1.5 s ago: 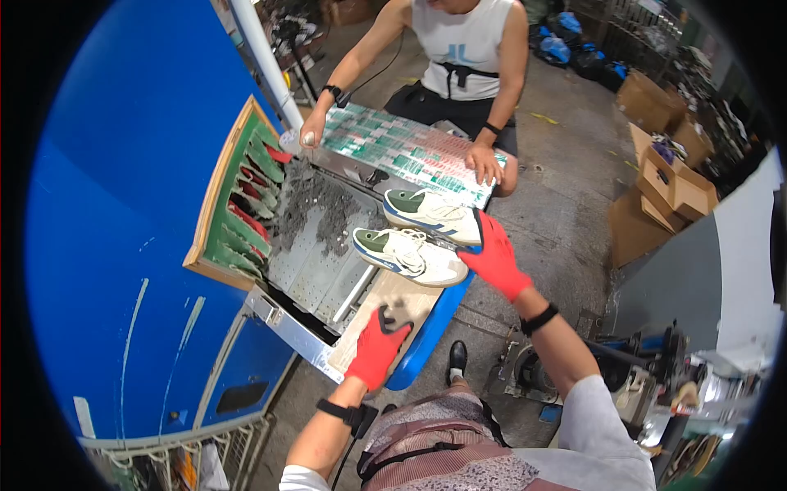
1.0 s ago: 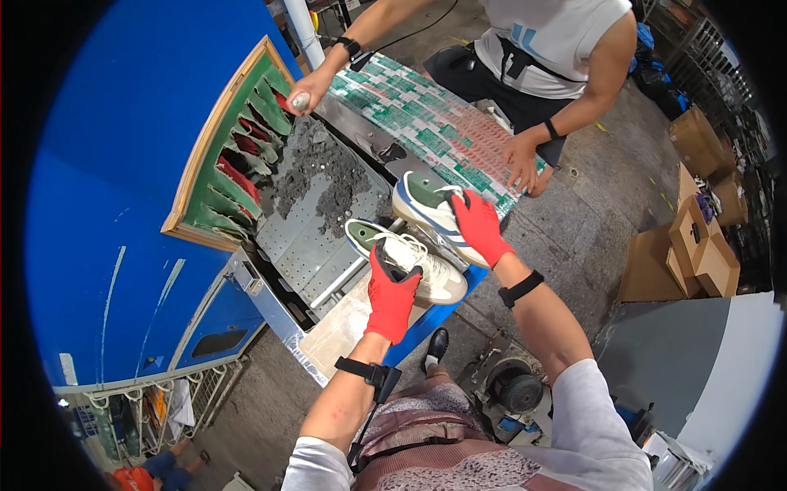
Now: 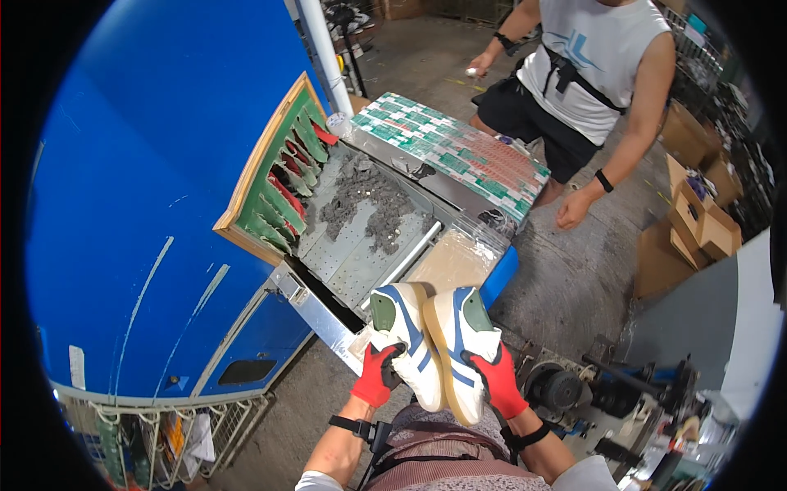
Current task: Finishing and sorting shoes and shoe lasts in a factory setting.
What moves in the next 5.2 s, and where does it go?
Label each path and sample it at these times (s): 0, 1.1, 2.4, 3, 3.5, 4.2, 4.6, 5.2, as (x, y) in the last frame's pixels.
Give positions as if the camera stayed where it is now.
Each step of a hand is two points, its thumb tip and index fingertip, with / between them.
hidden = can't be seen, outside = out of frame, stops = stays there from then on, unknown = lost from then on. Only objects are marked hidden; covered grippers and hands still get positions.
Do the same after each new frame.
white sneaker with blue stripes: (408, 344) outside (628, 486) (632, 489) outside outside outside outside
white sneaker with blue stripes: (462, 350) outside outside outside outside outside outside outside
green plastic shoe last: (384, 311) outside hidden hidden (634, 490) outside outside outside
green plastic shoe last: (476, 312) outside hidden hidden hidden hidden outside outside
left hand: (402, 346)/(398, 328) outside (607, 472)/(612, 473) (617, 487)/(616, 488) outside outside outside/(631, 483) outside
right hand: (470, 355)/(478, 339) outside outside/(664, 475) outside/(660, 487) outside outside outside outside

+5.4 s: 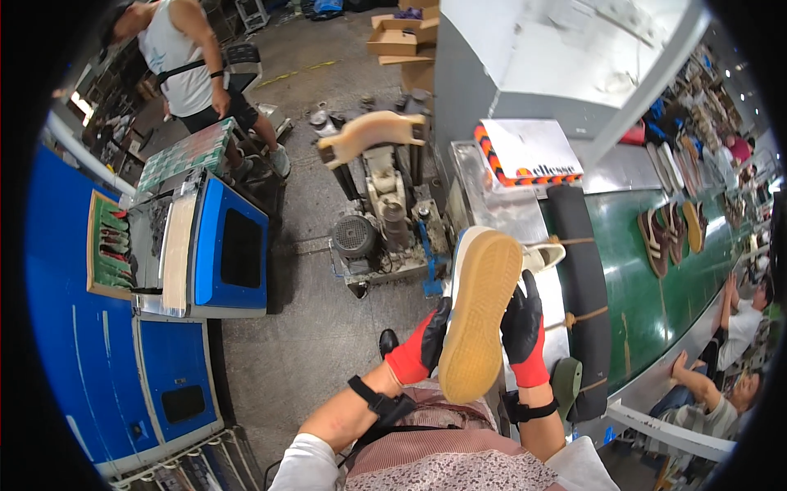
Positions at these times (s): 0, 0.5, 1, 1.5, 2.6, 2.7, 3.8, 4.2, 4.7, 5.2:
white sneaker with blue stripes: (480, 313) (417, 247) (419, 246) (406, 250) (440, 310) (479, 303) hidden hidden hidden hidden
green plastic shoe last: hidden hidden hidden hidden (603, 331) (620, 353) (600, 451) (600, 451) hidden hidden
left hand: (443, 303)/(463, 300) (392, 243)/(432, 244) (402, 279)/(424, 279) (382, 254)/(425, 242) (419, 303)/(423, 269) (460, 291)/(468, 261) unknown
right hand: (522, 306)/(520, 278) (395, 245)/(427, 188) (386, 263)/(418, 207) (376, 270)/(412, 216) (544, 347)/(602, 326) (568, 360)/(616, 347) outside unknown

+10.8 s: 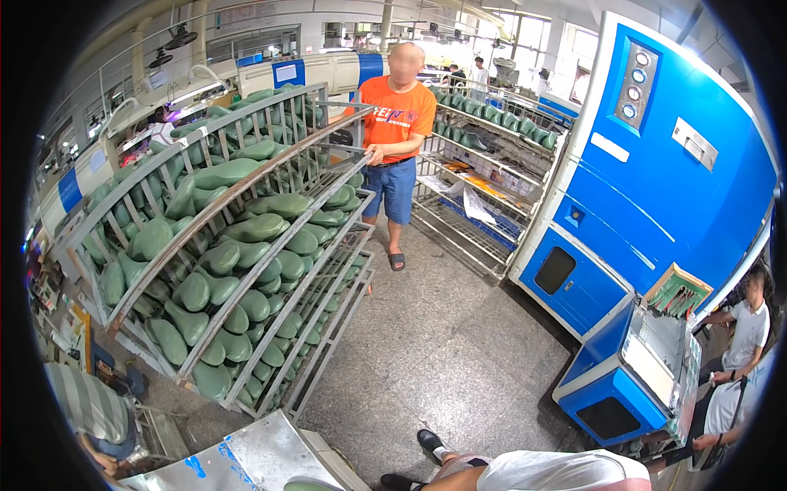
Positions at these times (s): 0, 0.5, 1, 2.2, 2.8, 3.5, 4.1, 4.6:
green plastic shoe last: (307, 486) outside outside (353, 342) (377, 302) (342, 335) (437, 235) (428, 214)
green plastic shoe last: hidden outside hidden (327, 374) (358, 330) (322, 376) (394, 258) (408, 242)
right hand: outside outside outside/(349, 489) (378, 373)/(380, 355) (397, 329)/(390, 318) (377, 337)/(363, 346) (451, 237)/(444, 244) (443, 217)/(435, 223)

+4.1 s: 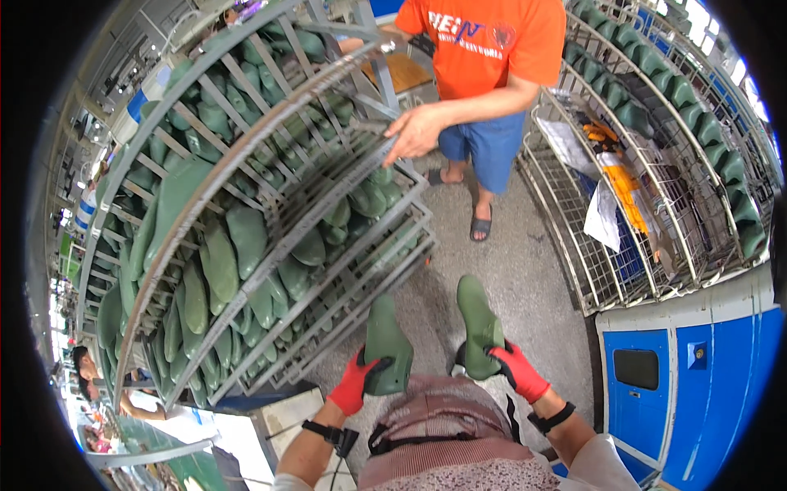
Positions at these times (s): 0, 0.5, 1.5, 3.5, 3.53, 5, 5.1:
green plastic shoe last: (478, 327) (477, 292) (442, 359) (568, 166) (568, 159) hidden hidden
green plastic shoe last: (386, 346) (437, 305) (424, 372) (529, 157) (533, 148) hidden hidden
left hand: (380, 358)/(381, 347) (440, 305)/(440, 304) (436, 370)/(432, 365) (529, 161)/(522, 161) (533, 150)/(527, 151) (467, 147)/(455, 154) (446, 185)/(437, 197)
right hand: (490, 351)/(484, 339) (496, 316)/(486, 305) (474, 372)/(458, 347) (576, 175)/(569, 180) (576, 167)/(569, 172) (564, 123)/(567, 126) (560, 120)/(566, 122)

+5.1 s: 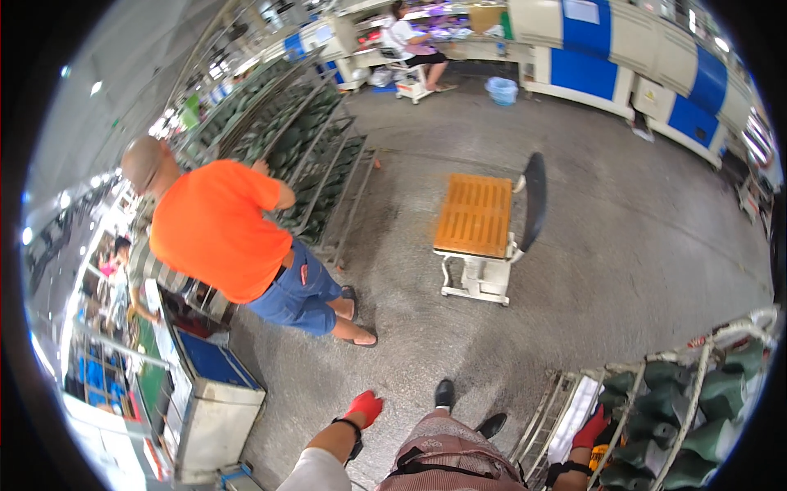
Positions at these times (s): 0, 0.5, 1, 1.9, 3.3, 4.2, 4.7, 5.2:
left hand: (386, 403)/(377, 400) (356, 430)/(357, 435) (388, 466)/(389, 463) (336, 402)/(334, 402) outside (368, 438)/(377, 436) (377, 437)/(383, 436) (379, 447)/(387, 445)
right hand: (602, 404)/(611, 404) (538, 357)/(549, 347) (420, 303)/(428, 298) (537, 270)/(542, 271) (396, 301)/(405, 301) (390, 312)/(399, 306) (395, 313)/(405, 308) (382, 320)/(390, 315)

